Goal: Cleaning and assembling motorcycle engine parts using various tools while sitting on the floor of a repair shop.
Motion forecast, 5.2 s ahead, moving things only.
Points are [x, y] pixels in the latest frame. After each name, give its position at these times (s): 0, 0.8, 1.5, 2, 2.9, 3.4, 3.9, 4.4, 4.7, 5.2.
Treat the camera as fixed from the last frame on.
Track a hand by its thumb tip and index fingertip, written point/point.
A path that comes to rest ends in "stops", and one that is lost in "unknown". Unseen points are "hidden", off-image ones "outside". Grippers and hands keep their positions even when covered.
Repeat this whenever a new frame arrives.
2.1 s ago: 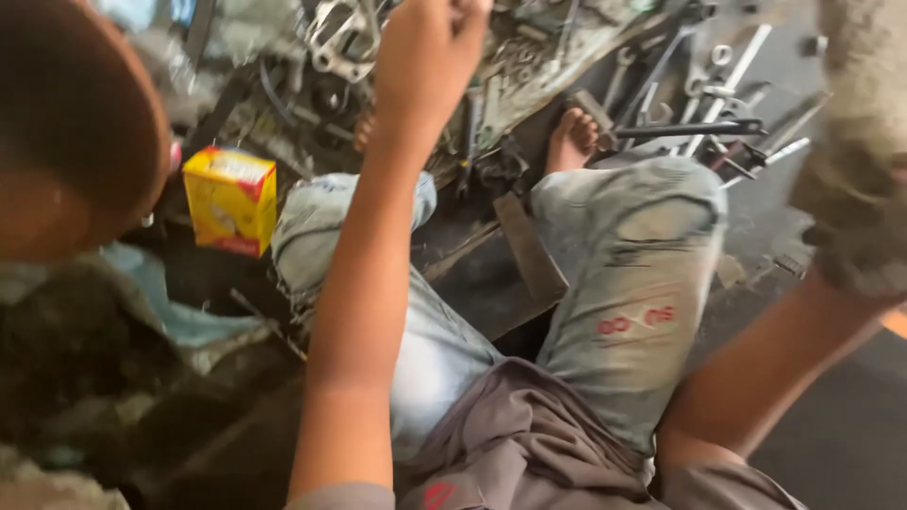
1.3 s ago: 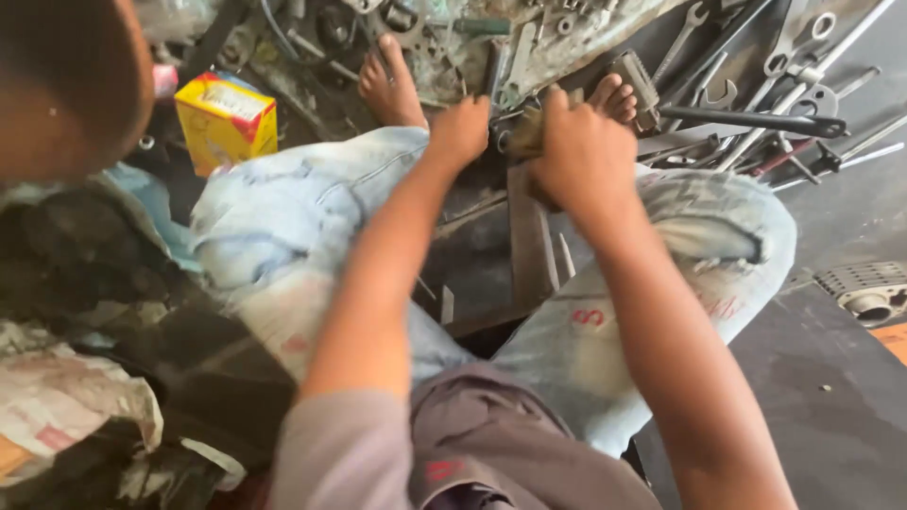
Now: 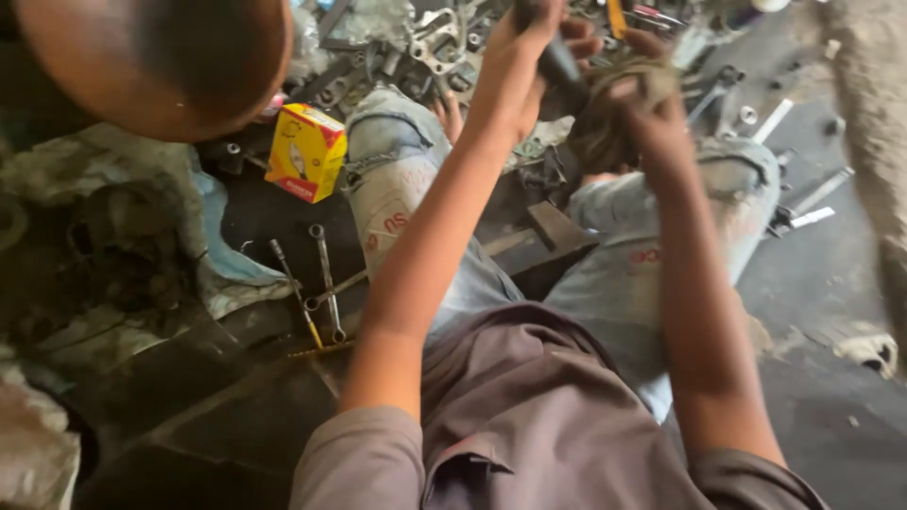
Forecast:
dirty brown rag: [615, 111] [595, 183] [547, 130] [569, 153] [682, 164] [772, 152] [783, 172] [759, 146] [801, 166] [765, 161]
dark metal tube: [556, 60] [569, 72] [535, 60] [542, 63] [719, 42] [695, 155] [708, 165] [710, 162] [738, 164] [712, 162]
left hand: [555, 19]/[567, 24] outside outside outside [710, 126]/[709, 89] [689, 176]/[703, 132] [700, 184]/[699, 152] [699, 149]/[723, 117] [729, 192]/[748, 127] [718, 183]/[706, 146]
right hand: [625, 79]/[625, 39] [593, 173]/[551, 152] [526, 158]/[565, 126] [545, 153]/[568, 132] [643, 161]/[660, 138] [773, 139]/[783, 105] [857, 163]/[845, 131] [786, 130]/[771, 116] [870, 154]/[842, 131] [799, 152]/[783, 130]

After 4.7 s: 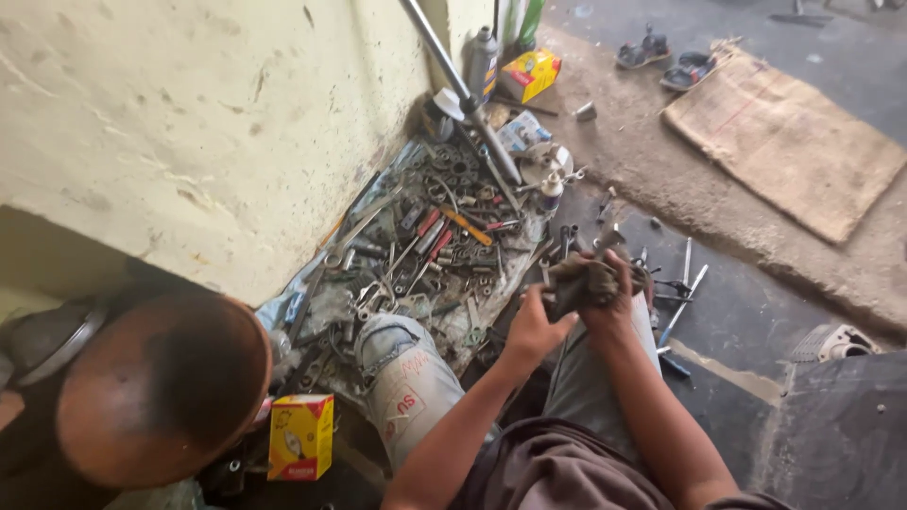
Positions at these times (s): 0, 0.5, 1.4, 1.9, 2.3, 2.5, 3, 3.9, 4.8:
dirty brown rag: [591, 279] [578, 288] [539, 306] [538, 295] [538, 290] [534, 294] [511, 320] [535, 313] [697, 280]
dark metal tube: [561, 300] [548, 309] [533, 256] [528, 264] [523, 259] [516, 261] [494, 289] [491, 269] [486, 258]
left hand: [570, 317]/[546, 282] [559, 317]/[537, 304] [514, 306]/[502, 301] [516, 300]/[509, 286] [509, 296]/[505, 294] [498, 285]/[497, 282] [472, 277]/[479, 277] [511, 278]/[502, 272] [500, 281]/[487, 280]
right hand: [609, 254]/[589, 253] [585, 274]/[571, 269] [541, 287]/[533, 291] [525, 301]/[521, 297] [518, 304]/[527, 279] [511, 303]/[524, 275] [493, 333]/[495, 304] [517, 324]/[512, 299] [800, 284]/[760, 251]

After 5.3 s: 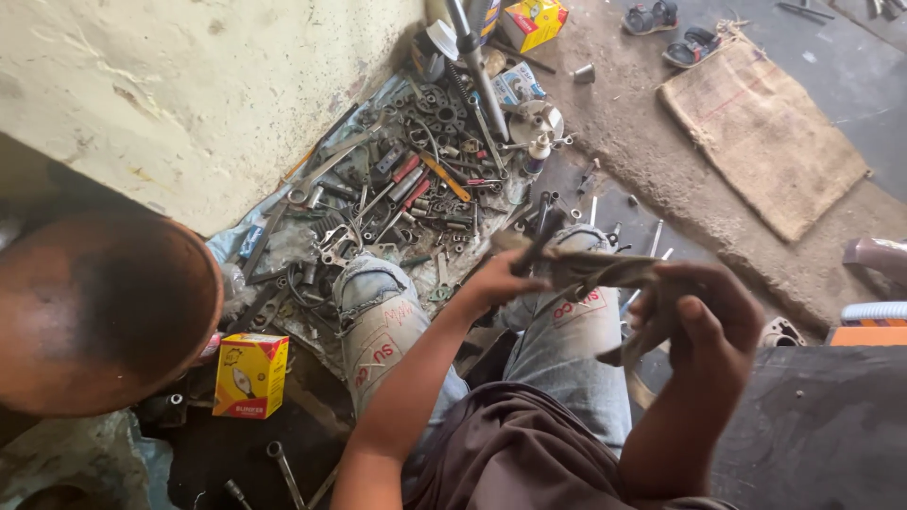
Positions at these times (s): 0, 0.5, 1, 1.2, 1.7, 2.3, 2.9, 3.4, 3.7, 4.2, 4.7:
dirty brown rag: [638, 283] [599, 260] [435, 225] [480, 263] [501, 273] [543, 254] [527, 273] [552, 307] [530, 275] [515, 294] [511, 277]
dark metal tube: [537, 244] [518, 234] [422, 241] [458, 272] [459, 251] [523, 295] [522, 313] [502, 359] [502, 304] hidden hidden
left hand: [545, 280]/[542, 256] [547, 274]/[541, 261] [457, 259]/[450, 258] [477, 296]/[469, 295] [469, 281]/[457, 260] [524, 317]/[515, 293] [529, 327]/[527, 295] [529, 364]/[537, 356] [503, 326]/[510, 304] [508, 302]/[512, 285] [497, 289]/[494, 264]
right hand: [687, 302]/[661, 273] [695, 288]/[661, 264] [486, 287]/[506, 253] [472, 289]/[496, 243] [520, 274]/[517, 263] [555, 255]/[572, 235] [550, 256]/[539, 244] [589, 289]/[560, 279] [560, 275]/[540, 255] [555, 256]/[541, 248] [550, 245]/[546, 232]

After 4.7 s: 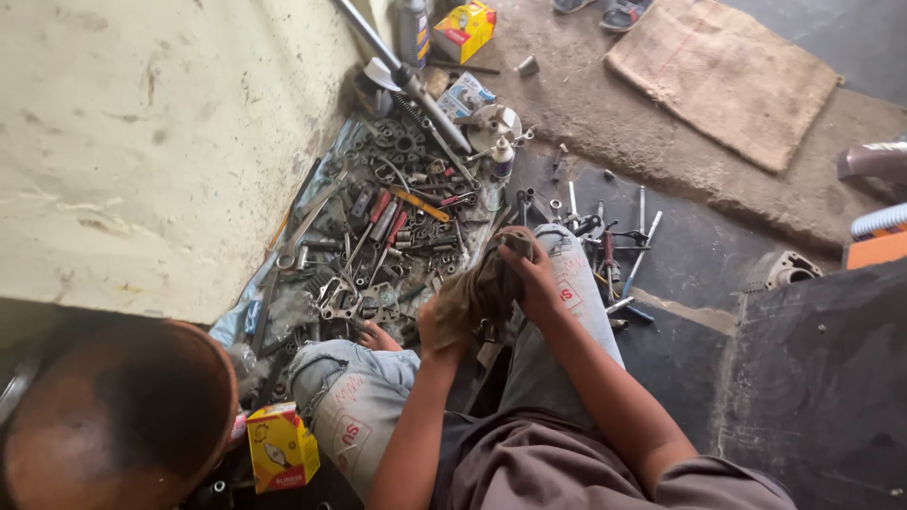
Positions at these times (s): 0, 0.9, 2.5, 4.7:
dirty brown rag: [479, 290] [445, 225] [506, 209] [413, 375]
left hand: [476, 301]/[466, 278] [453, 307]/[446, 297] [472, 276]/[467, 254] [444, 227]/[446, 221]
right hand: [505, 249]/[499, 236] [458, 213]/[449, 201] [486, 223]/[484, 191] [438, 210]/[439, 204]

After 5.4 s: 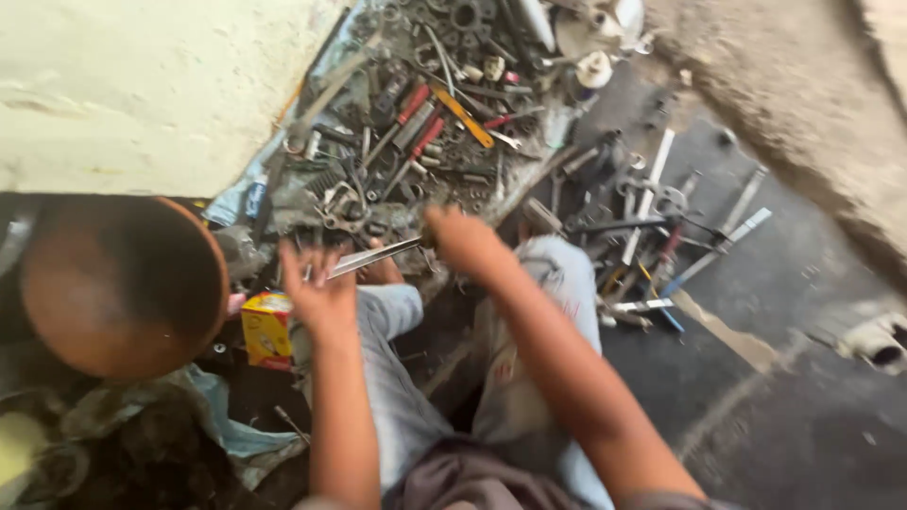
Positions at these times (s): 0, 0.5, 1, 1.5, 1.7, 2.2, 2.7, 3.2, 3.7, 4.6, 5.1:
dirty brown rag: [431, 235] [444, 230] [425, 291] [436, 194] [331, 258] [581, 152] [488, 237] [409, 309] [343, 250] hidden hidden
long silver ring spanner: [376, 255] [374, 264] [360, 268] [345, 273] [333, 267] [309, 256] [331, 275] [451, 216] [488, 198] [489, 162] [490, 138]
left hand: [292, 233]/[309, 236] [249, 292]/[291, 296] [255, 282]/[312, 302] [228, 301]/[283, 318] [216, 283]/[267, 312] [200, 295]/[236, 323] [186, 301]/[226, 328] [389, 251]/[408, 233] [333, 234]/[329, 228] [321, 247]/[315, 241] unknown
right hand: [444, 236]/[441, 220] [446, 248]/[445, 223] [338, 282]/[352, 255] [419, 179]/[447, 191] [334, 255]/[348, 225] [667, 156]/[642, 116] unknown

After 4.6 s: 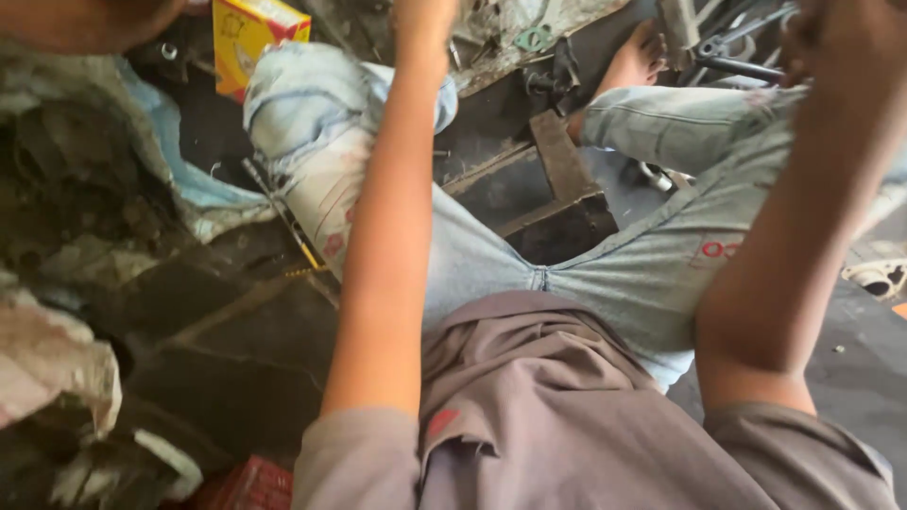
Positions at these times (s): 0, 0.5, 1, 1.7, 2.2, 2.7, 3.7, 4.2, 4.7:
long silver ring spanner: outside outside outside [654, 136] [652, 179] [647, 200] [622, 221] [619, 222] [676, 186]
small metal socket: hidden hidden hidden [550, 42] [597, 29] [591, 60] [591, 63] [574, 49] [549, 27]
right hand: outside/[764, 35] outside outside/[713, 17] [681, 196]/[681, 187] [659, 246]/[630, 240] [663, 247]/[615, 263] [633, 255]/[610, 285] [634, 238]/[614, 272] [648, 220]/[625, 237]

